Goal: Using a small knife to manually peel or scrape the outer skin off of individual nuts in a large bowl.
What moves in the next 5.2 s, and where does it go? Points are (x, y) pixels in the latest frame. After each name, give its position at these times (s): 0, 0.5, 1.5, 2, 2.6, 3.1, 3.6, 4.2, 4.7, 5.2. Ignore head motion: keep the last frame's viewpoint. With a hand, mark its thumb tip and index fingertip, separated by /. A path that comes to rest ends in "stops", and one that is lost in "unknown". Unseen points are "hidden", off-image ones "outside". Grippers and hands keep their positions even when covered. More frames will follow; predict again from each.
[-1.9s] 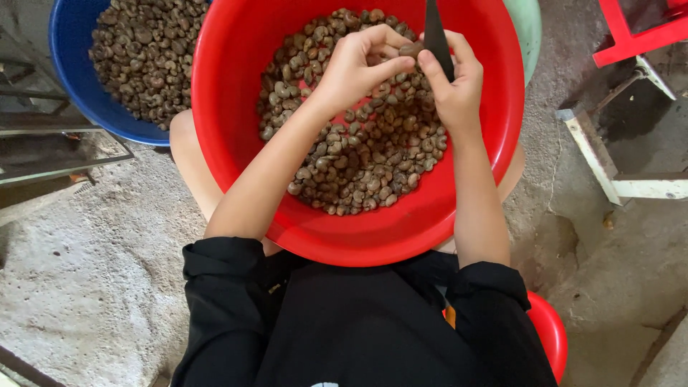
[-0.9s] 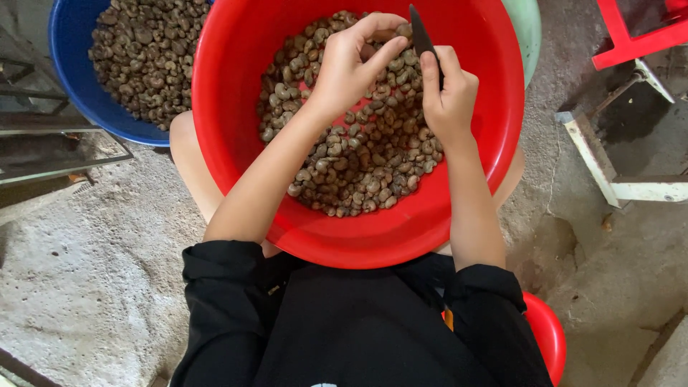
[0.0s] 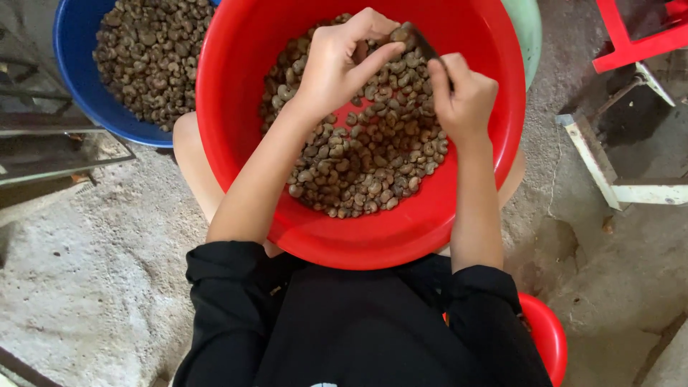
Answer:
small dark knife: (427, 49) (447, 44) (437, 43) (438, 44) (438, 42) (433, 53) (434, 45) (441, 45) (567, 39) (458, 42)
brown cashew nut: (401, 35) (423, 61) (408, 34) (416, 67) (413, 50) (415, 55) (412, 56) (411, 65) hidden hidden
left hand: (400, 48)/(394, 33) (411, 79)/(410, 53) (404, 48)/(411, 35) (401, 81)/(404, 58) (416, 62)/(419, 54) (413, 68)/(403, 81) (412, 71)/(391, 84) (409, 77)/(395, 69) (379, 50)/(395, 44) (383, 43)/(384, 23)
right hand: (434, 60)/(431, 70) (436, 62)/(426, 54) (443, 52)/(447, 69) (428, 64)/(429, 68) (435, 62)/(428, 64) (438, 69)/(433, 66) (443, 59)/(441, 66) (446, 57)/(441, 63) (543, 27)/(563, 23) (437, 51)/(452, 47)

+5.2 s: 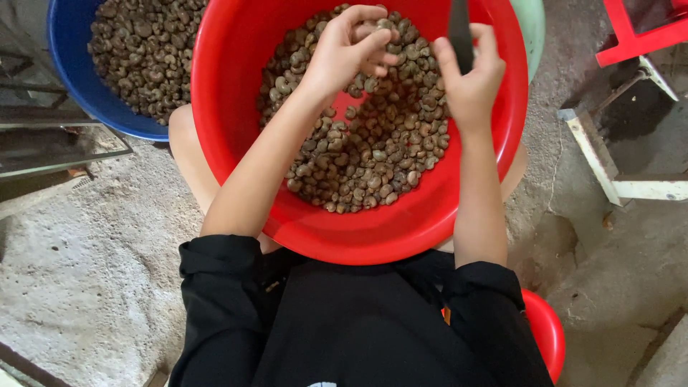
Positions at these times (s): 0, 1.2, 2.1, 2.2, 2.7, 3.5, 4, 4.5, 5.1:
small dark knife: (460, 32) (425, 38) (437, 33) (441, 32) (433, 36) (420, 40) (441, 34) (450, 29) (440, 39)
brown cashew nut: hidden hidden (412, 51) (414, 51) (408, 56) (400, 18) (413, 53) (413, 45) (413, 51)
left hand: (384, 33)/(385, 12) (334, 67)/(329, 73) (404, 66)/(410, 52) (408, 64)/(413, 55) (396, 66)/(408, 45) (398, 37)/(399, 9) (396, 68)/(404, 46) (411, 61)/(410, 44) (406, 65)/(401, 51)
right hand: (439, 42)/(455, 38) (419, 50)/(422, 53) (420, 51)/(423, 48) (426, 49)/(425, 47) (421, 54)/(419, 51) (428, 52)/(429, 59) (430, 55)/(429, 50) (447, 47)/(434, 57) (442, 52)/(440, 63)

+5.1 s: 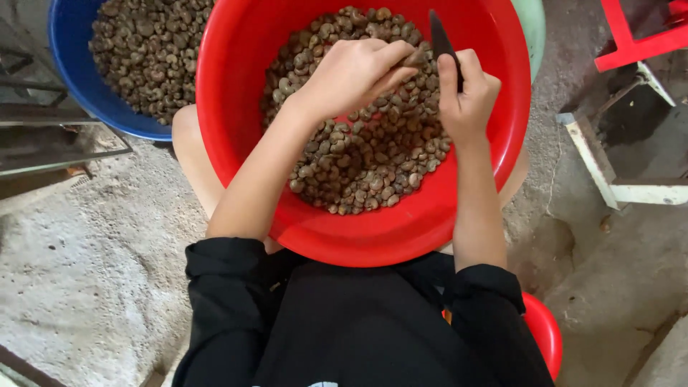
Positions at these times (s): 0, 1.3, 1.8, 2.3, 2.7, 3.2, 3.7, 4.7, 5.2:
small dark knife: (443, 45) (452, 48) (578, 51) (541, 46) (539, 50) (529, 50) (516, 52) (461, 52) (446, 47)
brown cashew nut: (416, 57) (425, 71) hidden hidden hidden hidden hidden hidden hidden
brown cashew nut: hidden hidden hidden hidden hidden hidden hidden (432, 59) (415, 36)
left hand: (409, 70)/(404, 57) (421, 85)/(410, 82) (392, 93)/(378, 51) (391, 197)/(409, 181) (378, 150)/(364, 150) (379, 141)/(374, 144) (389, 159)/(382, 161) (431, 71)/(427, 83) (405, 40)/(403, 59)
right hand: (444, 58)/(442, 69) (429, 70)/(429, 59) (563, 32)/(606, 26) (524, 31)/(548, 18) (520, 35)/(541, 21) (510, 33)/(530, 19) (496, 35)/(514, 24) (443, 66)/(442, 58) (448, 63)/(441, 69)

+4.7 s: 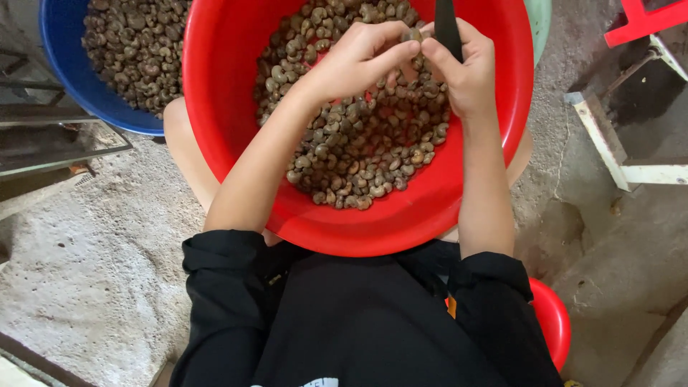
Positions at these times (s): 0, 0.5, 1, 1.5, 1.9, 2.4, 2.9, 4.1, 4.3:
small dark knife: (446, 27) (429, 23) (422, 28) (448, 22) (441, 24) (424, 26) (438, 28) (456, 17) (453, 15)
brown cashew nut: (414, 37) (393, 11) (381, 1) (397, 17) (414, 39) (396, 10) (404, 46) hidden hidden
left hand: (411, 49)/(409, 63) (382, 17)/(382, 37) (375, 14)/(380, 4) (391, 33)/(375, 34) (402, 58)/(397, 34) (392, 24)/(395, 38) (398, 62)/(379, 64) (388, 55)/(385, 49) (403, 33)/(412, 38)
right hand: (428, 43)/(426, 35) (431, 39)/(425, 47) (433, 38)/(438, 54) (443, 38)/(439, 53) (425, 44)/(421, 37) (429, 40)/(427, 52) (421, 51)/(423, 42) (445, 25)/(454, 30) (451, 26)/(448, 32)

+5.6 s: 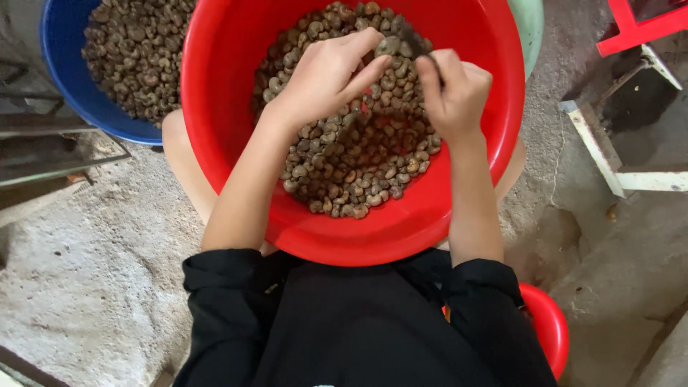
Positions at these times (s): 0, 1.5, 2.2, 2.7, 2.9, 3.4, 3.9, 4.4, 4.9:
small dark knife: (418, 45) (435, 34) (419, 35) (422, 35) (425, 32) (427, 37) (418, 35) (447, 42) (554, 45)
brown cashew nut: hidden (413, 45) (379, 17) (402, 57) (405, 56) (400, 44) (382, 38) (419, 60) hidden
left hand: (383, 60)/(366, 60) (409, 57)/(414, 37) (370, 28)/(379, 4) (394, 69)/(395, 52) (404, 72)/(408, 52) (395, 59)/(393, 47) (378, 47)/(374, 38) (417, 72)/(417, 60) (386, 58)/(386, 52)
right hand: (419, 54)/(422, 66) (425, 47)/(427, 41) (431, 47)/(431, 58) (418, 53)/(406, 56) (425, 54)/(404, 62) (414, 56)/(421, 52) (427, 45)/(429, 60) (427, 56)/(428, 52) (520, 32)/(559, 28)

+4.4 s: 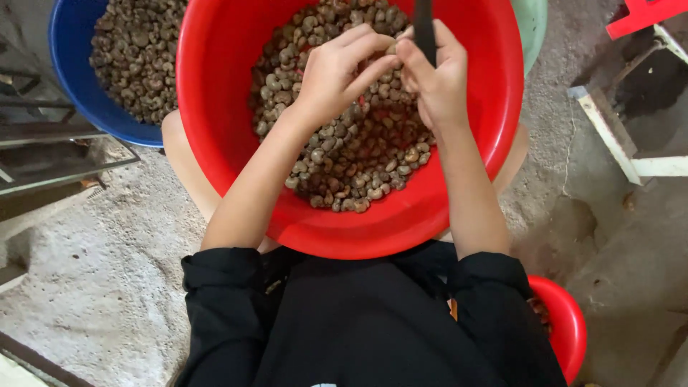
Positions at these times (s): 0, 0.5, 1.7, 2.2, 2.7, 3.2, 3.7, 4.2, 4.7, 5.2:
small dark knife: (424, 28) (537, 24) (391, 44) (408, 40) (412, 36) (421, 32) (392, 41) (406, 37) (405, 45) (411, 41)
brown cashew nut: hidden hidden (373, 36) (378, 44) (380, 48) (392, 53) (350, 22) (389, 66) (376, 47) (403, 64)
left hand: (394, 59)/(393, 47) (375, 53)/(375, 47) (369, 46)/(380, 52) (374, 59)/(378, 43) (373, 65)/(379, 48) (387, 70)/(386, 44) (352, 37)/(340, 12) (384, 80)/(388, 55) (376, 57)/(368, 39) (390, 77)/(394, 53)
right hand: (404, 43)/(406, 39) (501, 13)/(541, 6) (403, 54)/(404, 56) (419, 45)/(423, 60) (420, 47)/(420, 54) (408, 56)/(404, 49) (399, 54)/(399, 57) (405, 59)/(392, 56) (412, 51)/(410, 59) (389, 72)/(401, 52)

